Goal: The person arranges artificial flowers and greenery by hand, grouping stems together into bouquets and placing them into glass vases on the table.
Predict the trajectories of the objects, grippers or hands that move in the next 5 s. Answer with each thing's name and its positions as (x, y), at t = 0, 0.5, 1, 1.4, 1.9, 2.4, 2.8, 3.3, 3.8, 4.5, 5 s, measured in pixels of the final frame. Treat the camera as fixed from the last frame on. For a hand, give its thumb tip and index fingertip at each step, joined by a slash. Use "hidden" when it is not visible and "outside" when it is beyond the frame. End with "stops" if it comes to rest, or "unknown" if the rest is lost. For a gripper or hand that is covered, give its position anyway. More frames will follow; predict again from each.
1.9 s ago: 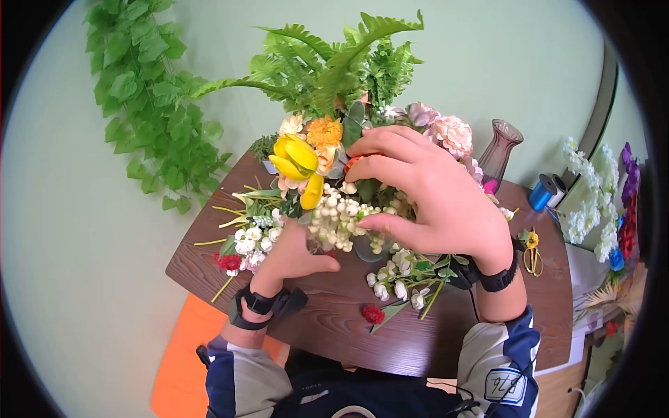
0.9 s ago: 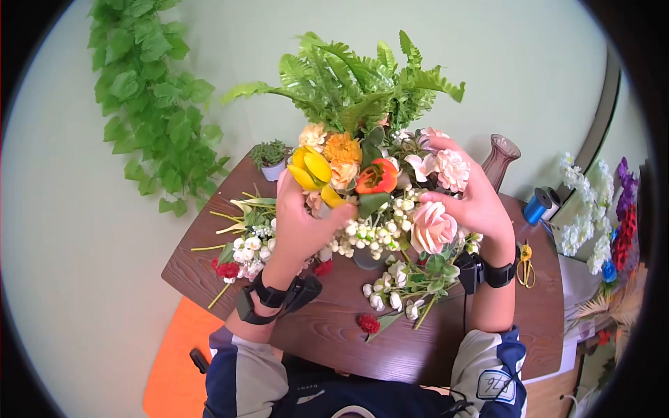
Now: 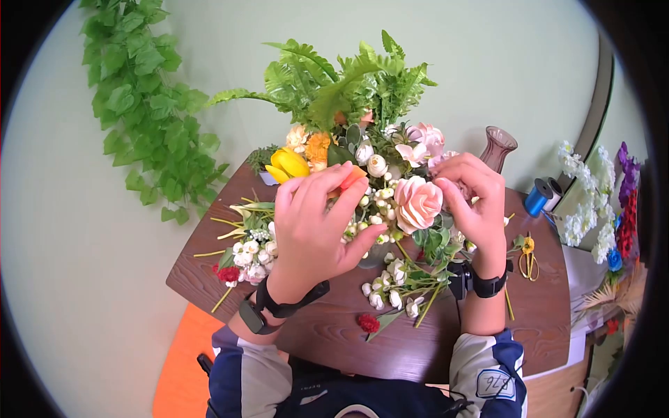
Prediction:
small red flower stem: (228, 274) (228, 274) (228, 274) (246, 273) (232, 251) (200, 291) (171, 320) (232, 265) (240, 280) (233, 281) (233, 281)
left hand: (381, 226)/(362, 184) (222, 235)/(225, 227) (230, 277)/(234, 262) (243, 271)/(239, 251) (225, 228)/(229, 224) (177, 270)/(177, 262) (152, 309)/(150, 304) (215, 278)/(215, 273) (240, 253)/(240, 251) (401, 329)/(415, 306) (439, 335)/(447, 324)
right hand: (441, 184)/(444, 182) (523, 207)/(510, 200) (477, 205)/(474, 205) (467, 207)/(466, 212) (477, 211)/(481, 216) (466, 226)/(471, 229) (449, 241)/(457, 241) (499, 257)/(501, 247) (492, 244)/(494, 228) (475, 214)/(479, 206) (459, 232)/(465, 230)

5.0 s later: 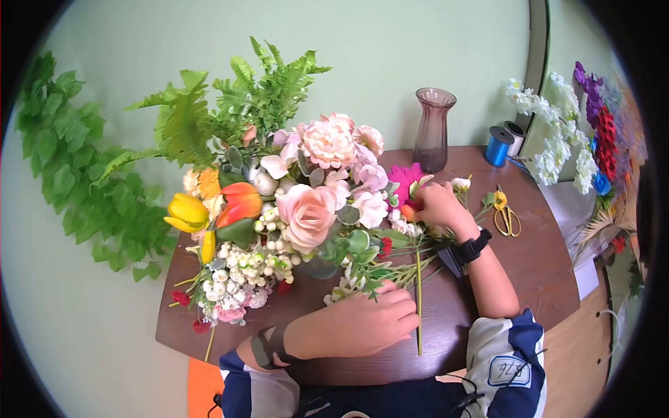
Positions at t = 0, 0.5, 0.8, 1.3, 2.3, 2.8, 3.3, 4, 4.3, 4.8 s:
stem with two pale pink blooms: (418, 277) (418, 277) (418, 277) (414, 257) (298, 325) (136, 309) (70, 212) (110, 99) (171, 88) (234, 142)
magenta peony stem: (405, 183) (391, 157) (393, 182) stops
orange tulip bud stem: (409, 212) (405, 175) (412, 197) stops
left hand: (405, 340)/(411, 327) (381, 316)/(384, 303) (379, 315)/(383, 298) (369, 304)/(368, 282) (349, 322)/(350, 302) (106, 339)/(119, 310) (94, 190)/(121, 180) (172, 91)/(196, 111) (231, 100)/(241, 125) (258, 181)/(256, 179)
right hand: (413, 213)/(421, 208) (428, 167)/(431, 161) (408, 234)/(424, 229) (400, 225)/(402, 221) (388, 273)/(383, 268) (384, 269)/(377, 263) (384, 275)/(379, 268) (364, 281)/(385, 278) (365, 283)/(387, 277) (365, 286)/(367, 274)

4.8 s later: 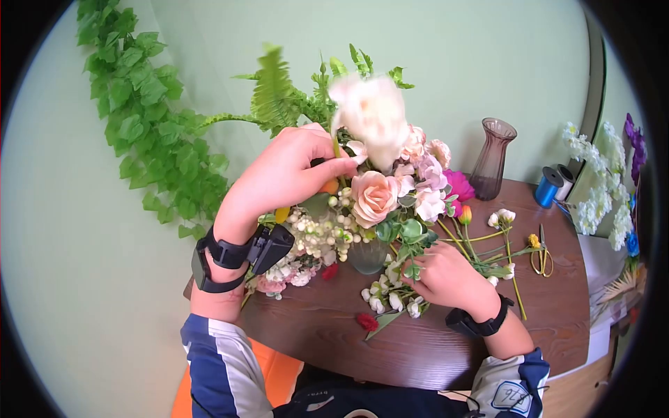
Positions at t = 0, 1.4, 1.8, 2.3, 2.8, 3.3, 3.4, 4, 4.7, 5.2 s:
mixed flower bouquet with fern fronds: (350, 183) (348, 174) (349, 186) (349, 178) (344, 175) (364, 176) (361, 175) (361, 178) (360, 178) (338, 160)
stem with two pale pink blooms: (340, 125) (310, 138) (327, 162) (314, 148) (274, 142) (319, 167) (305, 170) (305, 163) (314, 170) (286, 213)
left hand: (345, 163)/(343, 162) (339, 134)/(335, 123) (335, 159)/(343, 143) (349, 152)/(342, 140) (312, 144)/(303, 139) (350, 179)/(343, 168) (341, 181)/(338, 161) (338, 183)/(341, 156) (352, 179)/(343, 169) (334, 209)/(332, 202)
right hand: (407, 281)/(411, 272) (410, 283)/(415, 276) (409, 285)/(413, 277) (406, 286)/(410, 277) (404, 287)/(407, 279) (405, 288)/(408, 279) (405, 287)/(408, 278) (404, 288)/(406, 278) (387, 260)/(393, 249) (368, 192)/(398, 153)

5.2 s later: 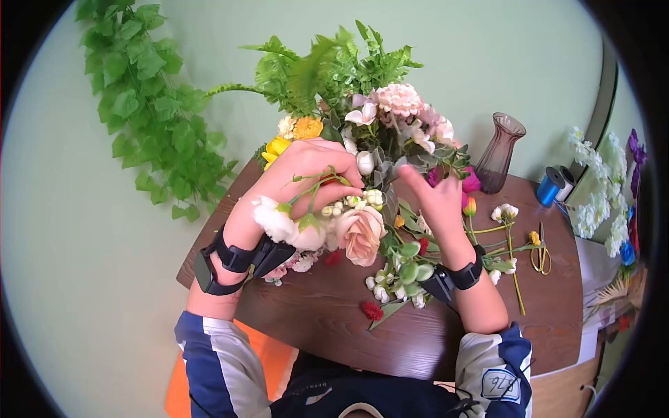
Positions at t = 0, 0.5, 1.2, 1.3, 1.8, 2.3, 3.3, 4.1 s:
mixed flower bouquet with fern fronds: (361, 141) (354, 142) (373, 128) (371, 132) (375, 134) (379, 139) (387, 160) (358, 144)
stem with two pale pink blooms: (308, 196) (314, 190) (313, 109) (292, 91) (268, 59) (308, 64) (407, 130) (353, 171)
left hand: (354, 194)/(353, 186) (345, 178)/(345, 169) (331, 99)/(329, 97) (320, 86)/(319, 85) (287, 64)/(290, 61) (321, 70)/(329, 64) (378, 154)/(384, 116) (321, 198)/(313, 187)
right hand: (389, 177)/(419, 140) (356, 162)/(361, 131) (380, 167)/(382, 138) (381, 163)/(383, 134) (399, 152)/(407, 122) (409, 163)/(418, 135) (393, 193)/(397, 170) (407, 209)/(409, 189)

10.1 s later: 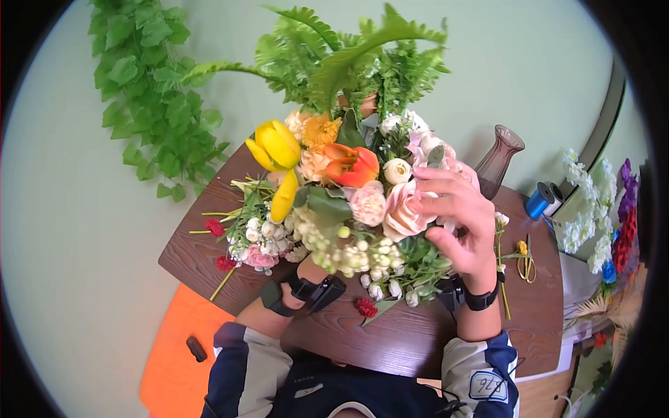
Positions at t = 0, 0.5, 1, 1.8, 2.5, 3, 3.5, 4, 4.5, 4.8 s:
mixed flower bouquet with fern fronds: (350, 162) (348, 146) (347, 139) (352, 127) (315, 135) hidden hidden hidden hidden hidden
clear glass bouquet vase: hidden hidden (368, 239) (372, 227) (361, 227) hidden hidden hidden hidden hidden
stem with two pale pink blooms: hidden hidden (355, 165) (349, 137) (305, 156) hidden hidden hidden hidden hidden
stem with a cream bloom: hidden hidden (433, 232) (433, 232) (431, 215) (454, 163) (518, 220) (538, 205) hidden hidden
right hand: (420, 235)/(419, 209) (498, 229)/(474, 196) (500, 183)/(504, 184) (520, 227)/(515, 231) (410, 235)/(416, 233) (437, 204)/(435, 205) (470, 188)/(470, 187) (479, 192)/(479, 205) (427, 217)/(432, 218) (402, 250)/(407, 239)

